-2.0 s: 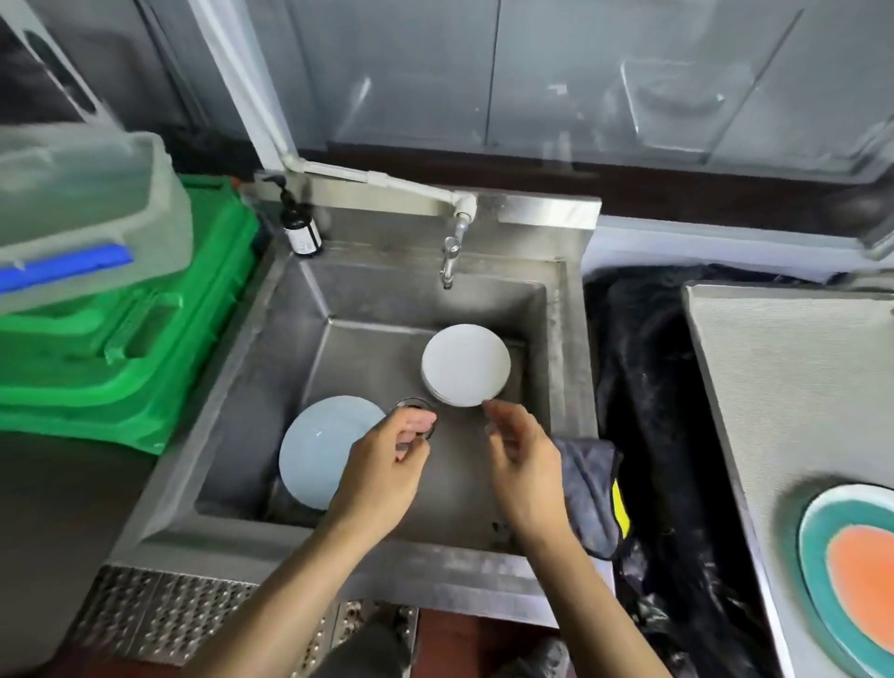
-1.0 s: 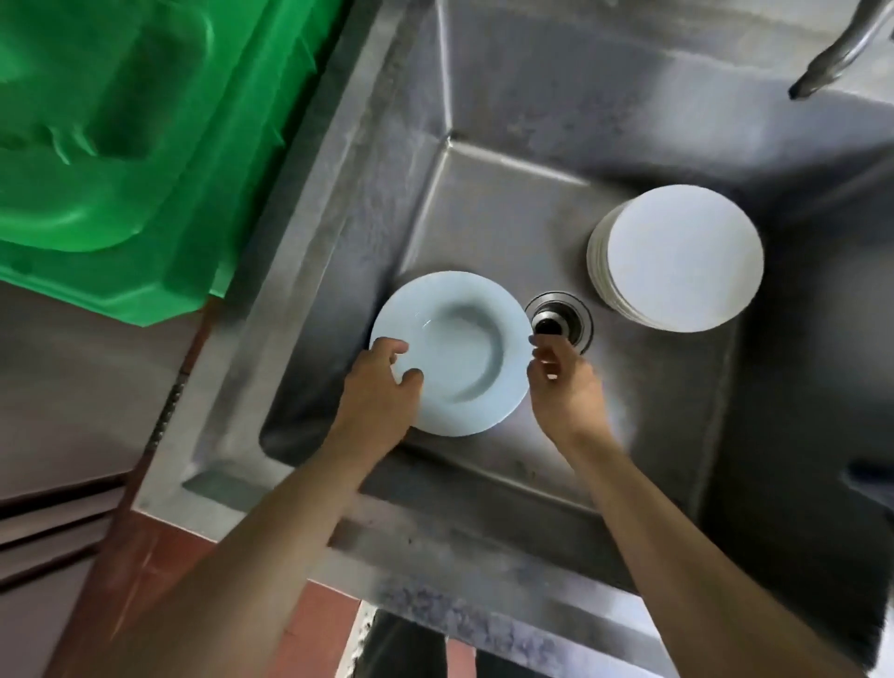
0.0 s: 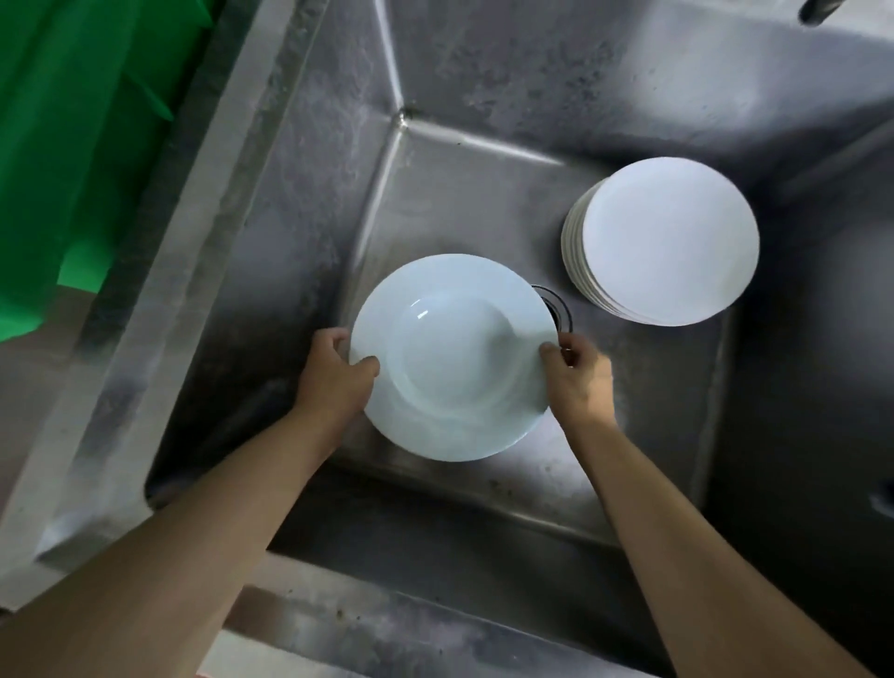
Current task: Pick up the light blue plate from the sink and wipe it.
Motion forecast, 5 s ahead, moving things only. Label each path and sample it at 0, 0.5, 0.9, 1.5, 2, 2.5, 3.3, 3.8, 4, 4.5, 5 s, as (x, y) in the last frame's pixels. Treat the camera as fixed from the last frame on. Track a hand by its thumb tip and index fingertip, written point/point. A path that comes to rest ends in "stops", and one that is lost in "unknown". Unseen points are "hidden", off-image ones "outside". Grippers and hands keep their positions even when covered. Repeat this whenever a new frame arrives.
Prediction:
light blue plate: (454, 356) (508, 399) (506, 374) (573, 374) (730, 378) outside hidden hidden hidden hidden hidden
left hand: (377, 363)/(355, 332) (424, 383)/(405, 384) (410, 336)/(402, 339) (434, 302)/(478, 304) (552, 239)/(586, 277) (770, 247)/(754, 317) unknown
right hand: (553, 347)/(546, 347) (621, 389)/(612, 401) (624, 390)/(615, 397) (709, 441)/(690, 442) outside outside unknown

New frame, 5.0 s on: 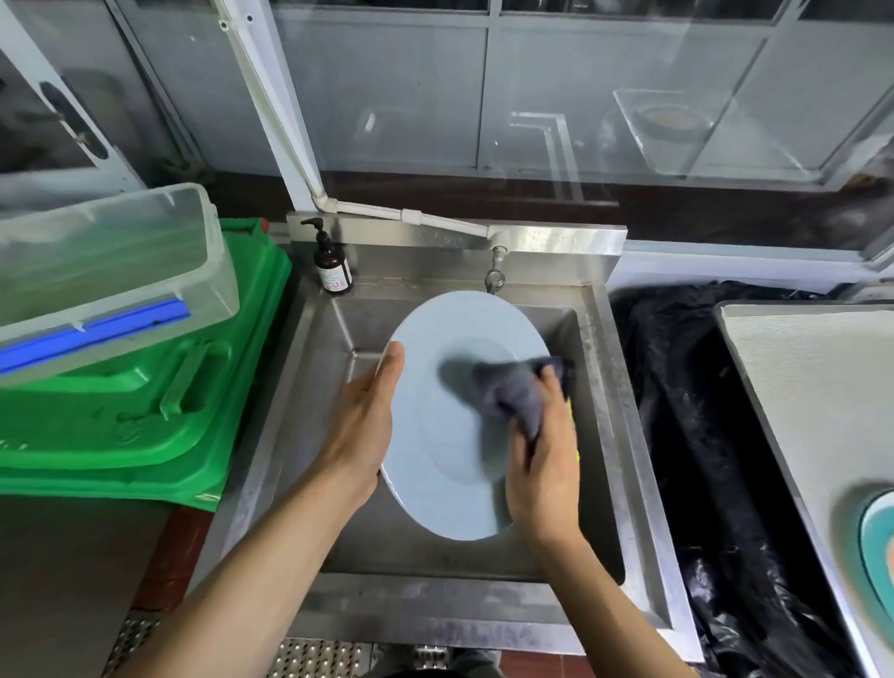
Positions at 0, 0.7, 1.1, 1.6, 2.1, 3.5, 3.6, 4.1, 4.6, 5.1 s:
light blue plate: (467, 415) (466, 375) (446, 363) (448, 370) (462, 396) (455, 383) (453, 386) (425, 359) (423, 344) (446, 357)
gray and yellow cloth: (522, 394) (425, 306) (420, 403) (535, 403) (453, 303) (466, 311) (474, 293) (449, 407) (430, 400) (542, 333)
left hand: (401, 343)/(430, 359) (393, 314)/(429, 327) (374, 307)/(405, 330) (372, 302)/(398, 315) (399, 321)/(427, 342) (389, 307)/(419, 332) (386, 306)/(414, 321) (348, 286)/(373, 307) (356, 292)/(365, 312) (342, 337)/(347, 350)
right hand: (522, 410)/(529, 374) (429, 331)/(413, 310) (412, 425)/(394, 416) (533, 416)/(531, 391) (444, 319)/(453, 268) (459, 329)/(464, 274) (482, 312)/(492, 260) (446, 437)/(443, 390) (439, 421)/(442, 388) (505, 353)/(508, 340)

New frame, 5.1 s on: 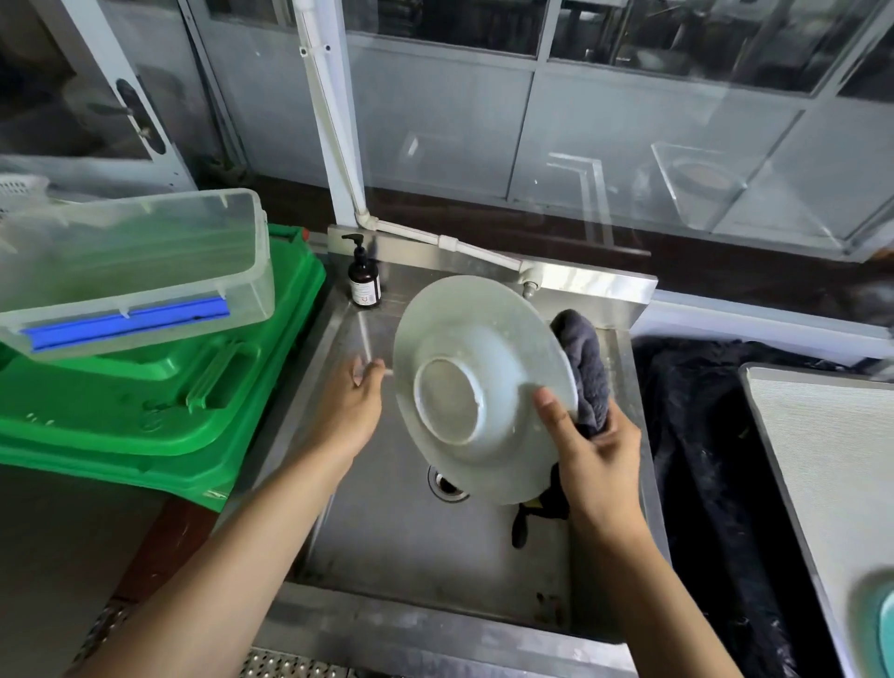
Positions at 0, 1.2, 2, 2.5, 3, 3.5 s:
light blue plate: (483, 390) (479, 425) (460, 416) (468, 414) (451, 381) (459, 409)
gray and yellow cloth: (583, 380) (605, 367) (479, 339) (465, 411) (512, 444) (491, 338)
left hand: (377, 355)/(378, 368) (397, 340)/(426, 363) (411, 326)/(412, 383) (397, 337)/(419, 365) (357, 300)/(385, 331) (388, 316)/(416, 357)
right hand: (543, 394)/(545, 382) (608, 388)/(597, 385) (478, 364)/(482, 323) (421, 453)/(421, 410) (515, 463)/(529, 416) (502, 362)/(499, 328)

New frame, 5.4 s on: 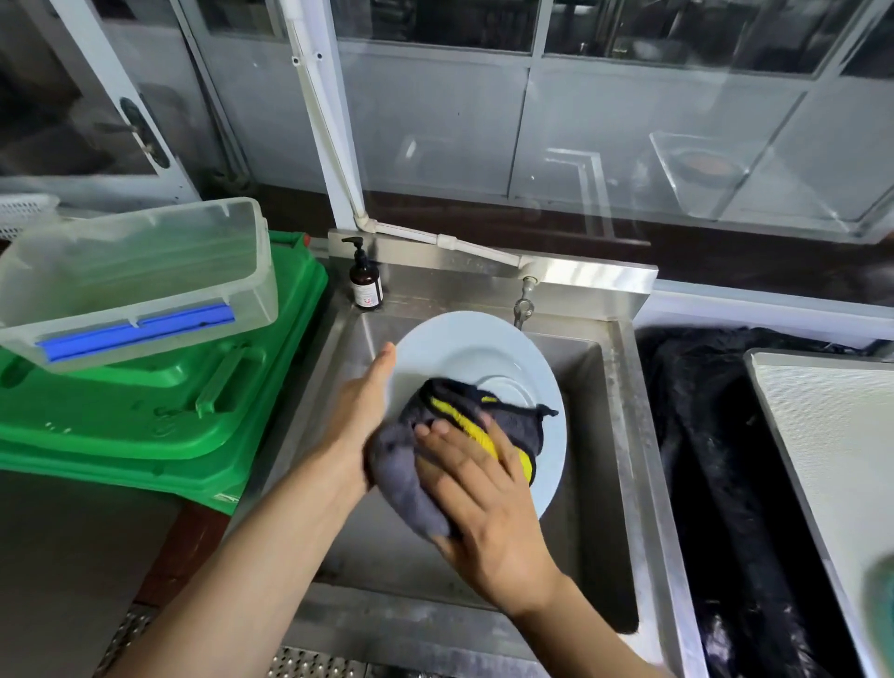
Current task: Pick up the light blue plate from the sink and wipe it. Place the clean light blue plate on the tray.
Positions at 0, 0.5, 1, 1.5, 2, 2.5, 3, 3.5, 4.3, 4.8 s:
light blue plate: (472, 419) (473, 429) (448, 391) (451, 371) (457, 405) (483, 463) (518, 472) (573, 462) (538, 438) (607, 495)
gray and yellow cloth: (450, 445) (458, 372) (524, 404) (439, 484) (549, 405) (602, 449) (645, 532) (637, 539) stops
left hand: (395, 340)/(411, 375) (399, 334)/(420, 374) (354, 318)/(383, 342) (349, 317)/(373, 345) (368, 334)/(385, 348) (453, 374)/(456, 420) (509, 389)/(486, 446) (575, 476)/(561, 489) (521, 439)/(506, 386) (544, 424)/(532, 435)
right hand: (427, 487)/(417, 449) (459, 386)/(454, 341) (515, 434)/(522, 403) (448, 508)/(432, 467) (554, 436)/(563, 387) (636, 466)/(639, 455) (634, 549)/(650, 514) (661, 412)/(631, 453) (643, 480)/(629, 487) (735, 537)/(723, 537)

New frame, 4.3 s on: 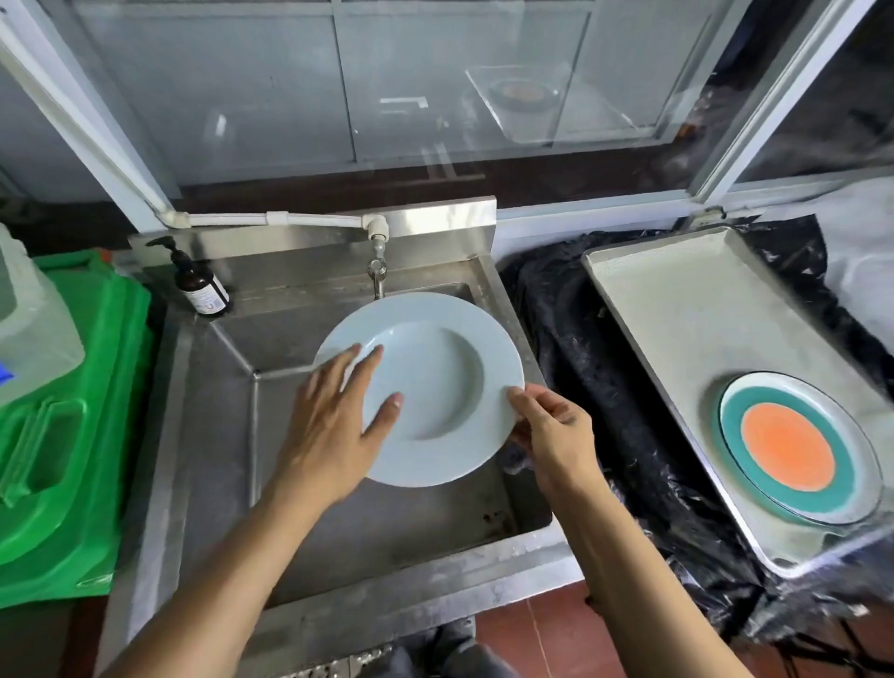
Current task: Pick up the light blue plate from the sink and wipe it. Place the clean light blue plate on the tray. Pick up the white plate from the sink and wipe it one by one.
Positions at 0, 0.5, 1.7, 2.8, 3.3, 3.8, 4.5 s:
light blue plate: (419, 389) (490, 418) (787, 452) (795, 443) stops
left hand: (388, 395)/(364, 349) (406, 374)/(400, 389) (754, 415)/(766, 416) (727, 397)/(741, 394) (568, 408)/(595, 394) (396, 425)/(411, 409) (371, 442)/(384, 427)
right hand: (512, 394)/(502, 404) (592, 413)/(584, 417) outside/(887, 452) (810, 395)/(796, 382) (627, 391)/(613, 378) (461, 418)/(449, 406) (443, 419)/(434, 410)

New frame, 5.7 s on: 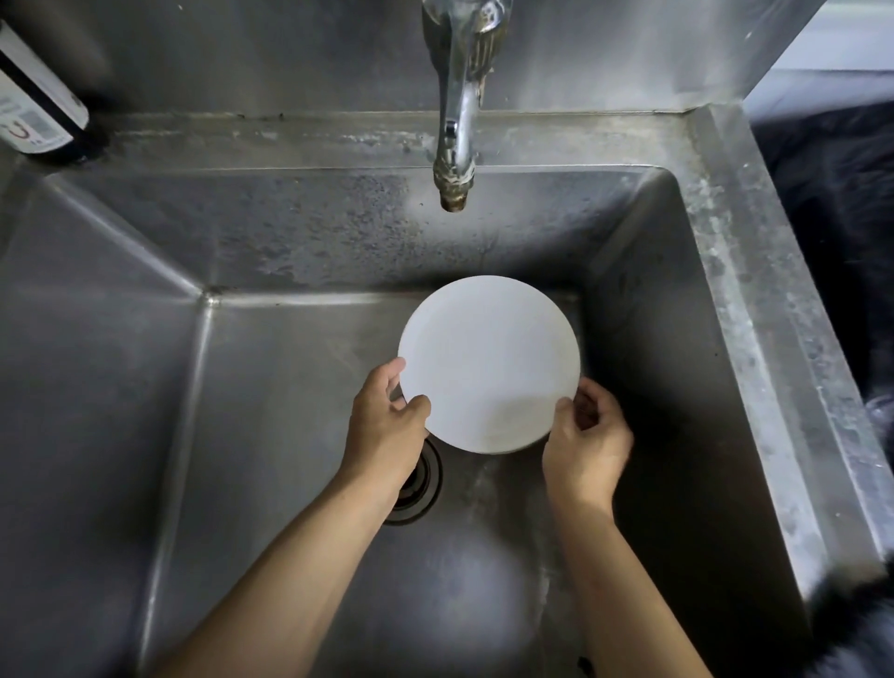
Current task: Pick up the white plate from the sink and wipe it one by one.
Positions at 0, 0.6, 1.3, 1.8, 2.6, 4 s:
white plate: (489, 363) (438, 425) (392, 517) (362, 521) (448, 617) hidden
left hand: (421, 402)/(407, 357) (346, 481)/(326, 424) (293, 565)/(276, 529) (217, 522)/(267, 503) (131, 565)/(255, 572) unknown
right hand: (568, 399)/(577, 377) (544, 446)/(550, 419) (491, 496)/(491, 496) (442, 627)/(479, 573) outside unknown

